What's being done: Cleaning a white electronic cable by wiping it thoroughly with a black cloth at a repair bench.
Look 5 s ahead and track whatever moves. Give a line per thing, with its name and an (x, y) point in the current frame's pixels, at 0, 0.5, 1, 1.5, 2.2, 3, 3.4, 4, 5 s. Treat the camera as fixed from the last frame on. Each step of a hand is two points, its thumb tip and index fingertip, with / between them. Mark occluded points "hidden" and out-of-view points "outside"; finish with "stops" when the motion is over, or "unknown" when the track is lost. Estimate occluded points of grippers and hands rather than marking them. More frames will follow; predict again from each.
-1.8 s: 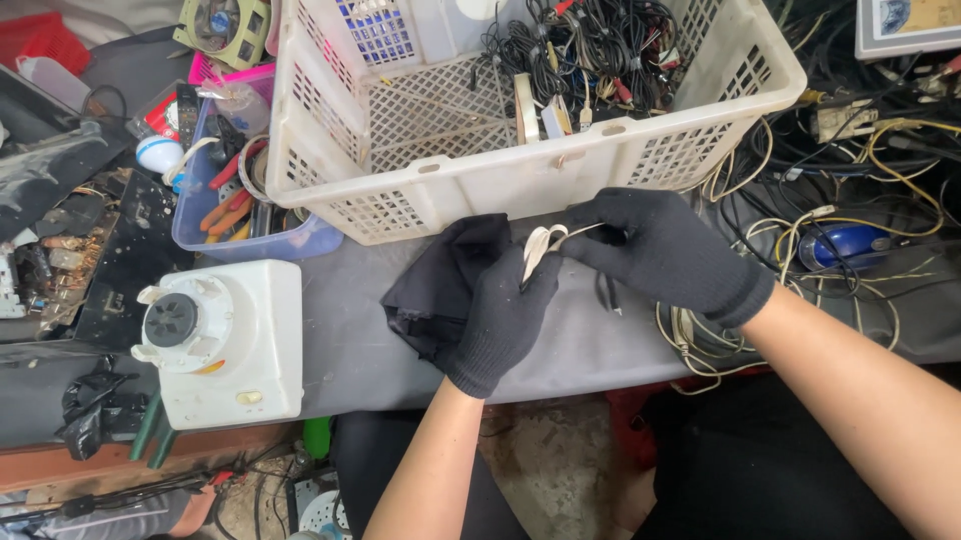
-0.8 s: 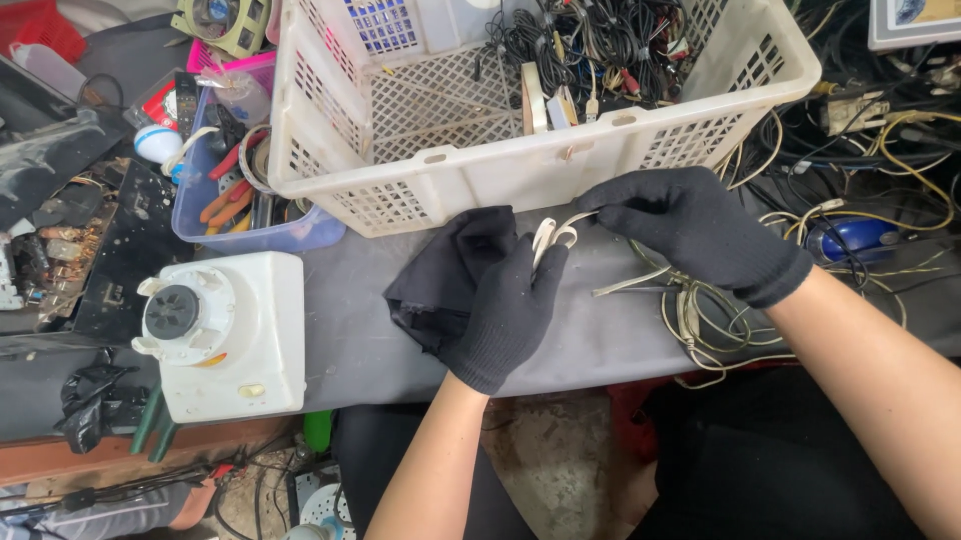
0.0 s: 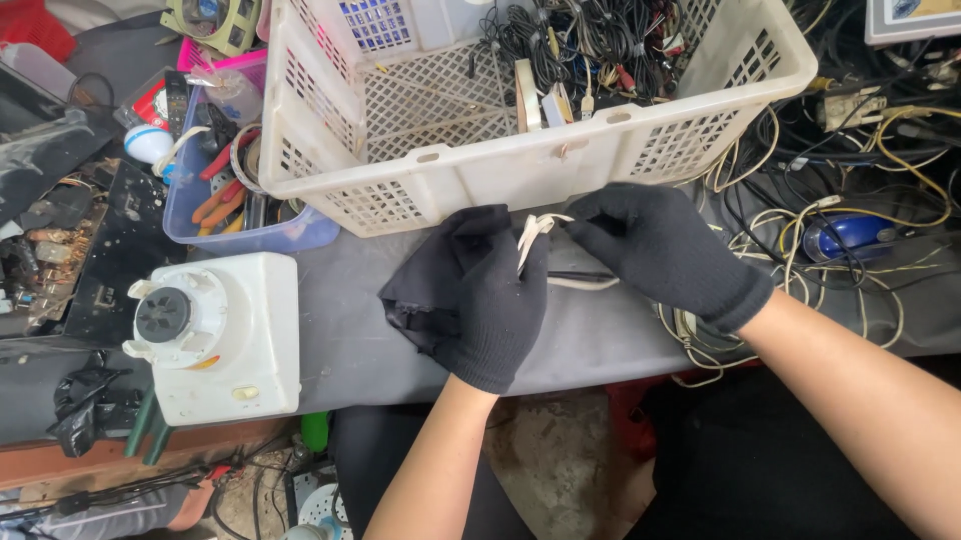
flat white USB cable: (533, 237) (547, 243) (539, 243) (484, 234) (449, 225) (538, 196) (555, 183) (559, 181) (498, 218)
left hand: (545, 242)/(523, 250) (562, 258)/(545, 279) (571, 249)/(553, 282) (502, 201)/(507, 201) (466, 188)/(468, 185) (382, 307)/(381, 343) unknown
right hand: (570, 225)/(567, 218) (555, 239)/(554, 222) (546, 231)/(544, 226) (523, 252)/(514, 248) (488, 254)/(493, 252) (553, 215)/(562, 249) (575, 196)/(563, 213) (582, 202)/(564, 215) (515, 232)/(518, 250)

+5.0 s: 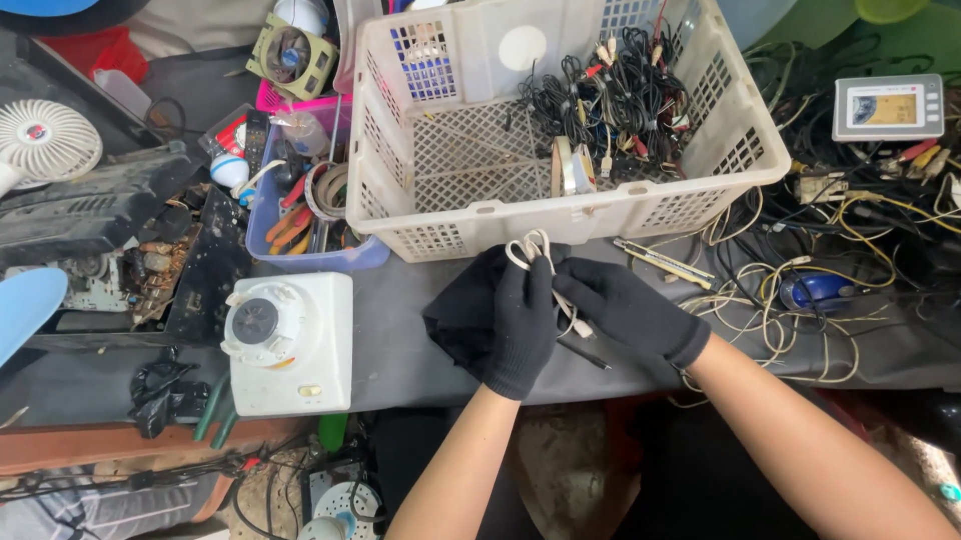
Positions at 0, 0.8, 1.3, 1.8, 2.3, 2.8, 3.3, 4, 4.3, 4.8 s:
flat white USB cable: (538, 260) (591, 253) (560, 280) (660, 261) (669, 258) (585, 271) (579, 277) (566, 289) (557, 276) (549, 280)
left hand: (554, 252)/(550, 238) (517, 266)/(529, 288) (576, 274)/(556, 313) (570, 307)/(570, 325) (568, 282)/(582, 298) (566, 281)/(564, 286) (575, 283)/(567, 309) (573, 278)/(570, 277) (562, 263)/(566, 252) (541, 253)/(541, 245)
right hand: (552, 273)/(551, 285) (719, 247)/(682, 227) (589, 281)/(570, 271) (742, 179)/(765, 208) (810, 166)/(811, 158) (601, 267)/(606, 270) (586, 282)/(586, 273) (574, 266)/(570, 284) (564, 280)/(563, 292) (549, 298)/(545, 319)

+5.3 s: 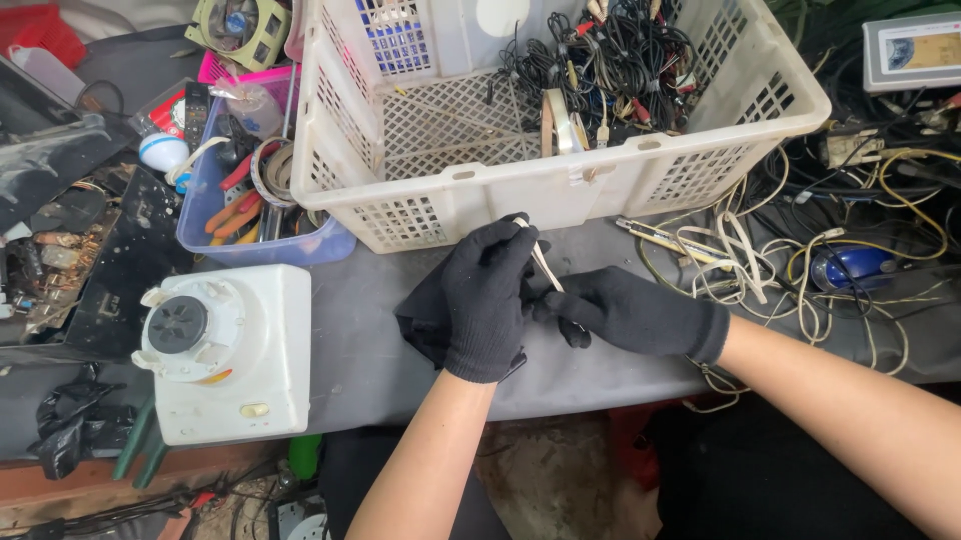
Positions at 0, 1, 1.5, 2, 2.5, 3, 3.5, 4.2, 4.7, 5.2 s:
flat white USB cable: (542, 260) (534, 258) (536, 257) (548, 252) (529, 244) (538, 246) (541, 255) (530, 250) (530, 245) (528, 241)
left hand: (531, 224)/(517, 221) (506, 227)/(493, 221) (521, 230)/(507, 216) (530, 238)/(517, 222) (507, 232)/(494, 213) (516, 230)/(502, 208) (527, 230)/(513, 211) (509, 232)/(496, 214) (502, 230)/(490, 214) (490, 232)/(477, 213)
right hand: (536, 298)/(564, 339) (541, 287)/(543, 244) (542, 290)/(545, 262) (555, 273)/(569, 261) (556, 266)/(562, 247) (550, 267)/(555, 242) (547, 280)/(561, 243) (548, 285)/(547, 261) (549, 267)/(556, 267) (563, 251)/(566, 247)

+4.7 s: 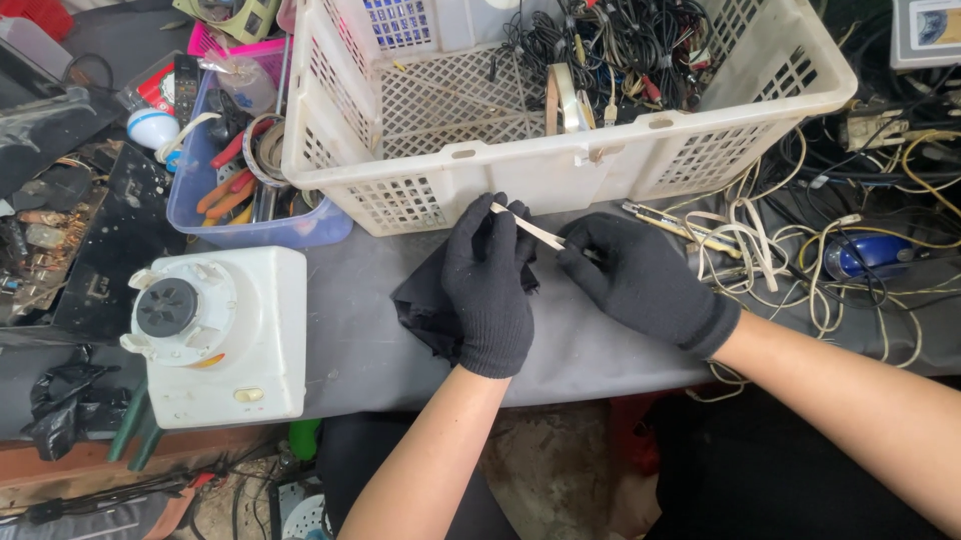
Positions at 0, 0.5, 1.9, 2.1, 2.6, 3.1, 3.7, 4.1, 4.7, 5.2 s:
flat white USB cable: (535, 229) (533, 225) (536, 225) (530, 223) (537, 235) (534, 234) (529, 234) (525, 213) (520, 259) (534, 211)
left hand: (507, 213)/(494, 196) (493, 215)/(480, 195) (490, 213)/(479, 196) (490, 214)/(478, 196) (508, 211)/(499, 193) (500, 210)/(498, 197) (500, 208)/(493, 189) (543, 223)/(545, 212) (468, 209)/(478, 229) (529, 252)/(523, 225)
right hand: (555, 252)/(562, 253) (570, 236)/(572, 232) (559, 243)/(560, 218) (562, 235)/(559, 220) (569, 262)/(564, 266) (569, 261)/(566, 255) (559, 257)/(556, 254) (564, 247)/(559, 238) (554, 265)/(546, 255) (554, 278)/(544, 266)

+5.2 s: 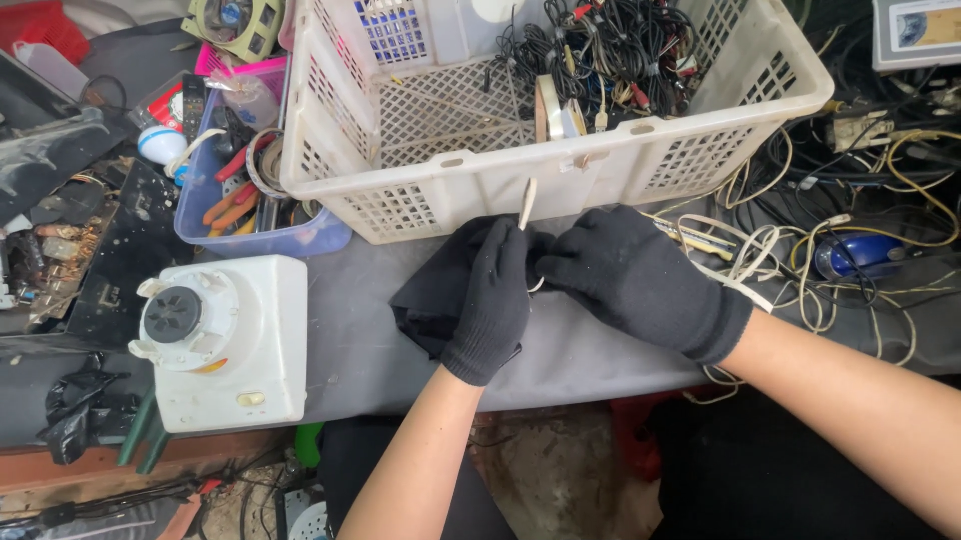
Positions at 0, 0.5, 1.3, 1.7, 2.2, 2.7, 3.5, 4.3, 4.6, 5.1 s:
flat white USB cable: (527, 218) (561, 243) (563, 273) (555, 250) (539, 237) (544, 227) (558, 239) (581, 255) stops
left hand: (525, 258)/(518, 231) (557, 251)/(557, 237) (578, 256)/(576, 279) (562, 245)/(573, 247) (539, 246)/(547, 248) (540, 240)/(552, 244) (553, 245)/(567, 248) (571, 268)/(592, 283) (576, 271)/(593, 283) (572, 263)/(574, 281)
right hand: (545, 282)/(535, 271) (587, 240)/(570, 187) (581, 253)/(562, 217) (575, 266)/(561, 245) (543, 291)/(541, 275) (547, 293)/(537, 282) (566, 274)/(547, 200) (581, 264)/(588, 238) (580, 260)/(584, 235) (601, 249)/(596, 238)

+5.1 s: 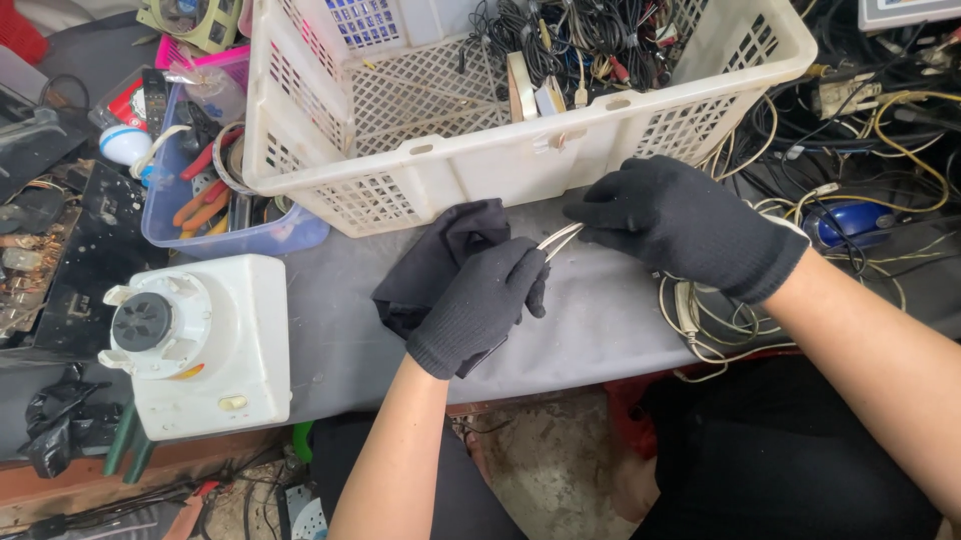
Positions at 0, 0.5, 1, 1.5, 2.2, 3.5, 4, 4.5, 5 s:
left hand: (550, 247)/(555, 265) (546, 250)/(551, 264) (549, 245)/(560, 256) (560, 245)/(568, 252) (561, 238)/(564, 248) (557, 233)/(567, 254) (554, 244)/(545, 257) (565, 246)/(562, 277) (549, 244)/(554, 249)
right hand: (578, 232)/(572, 220) (603, 219)/(592, 202) (599, 227)/(583, 213) (580, 232)/(563, 215) (581, 238)/(567, 230) (576, 225)/(557, 222) (560, 238)/(551, 239) (559, 236)/(547, 236) (572, 218)/(571, 213)

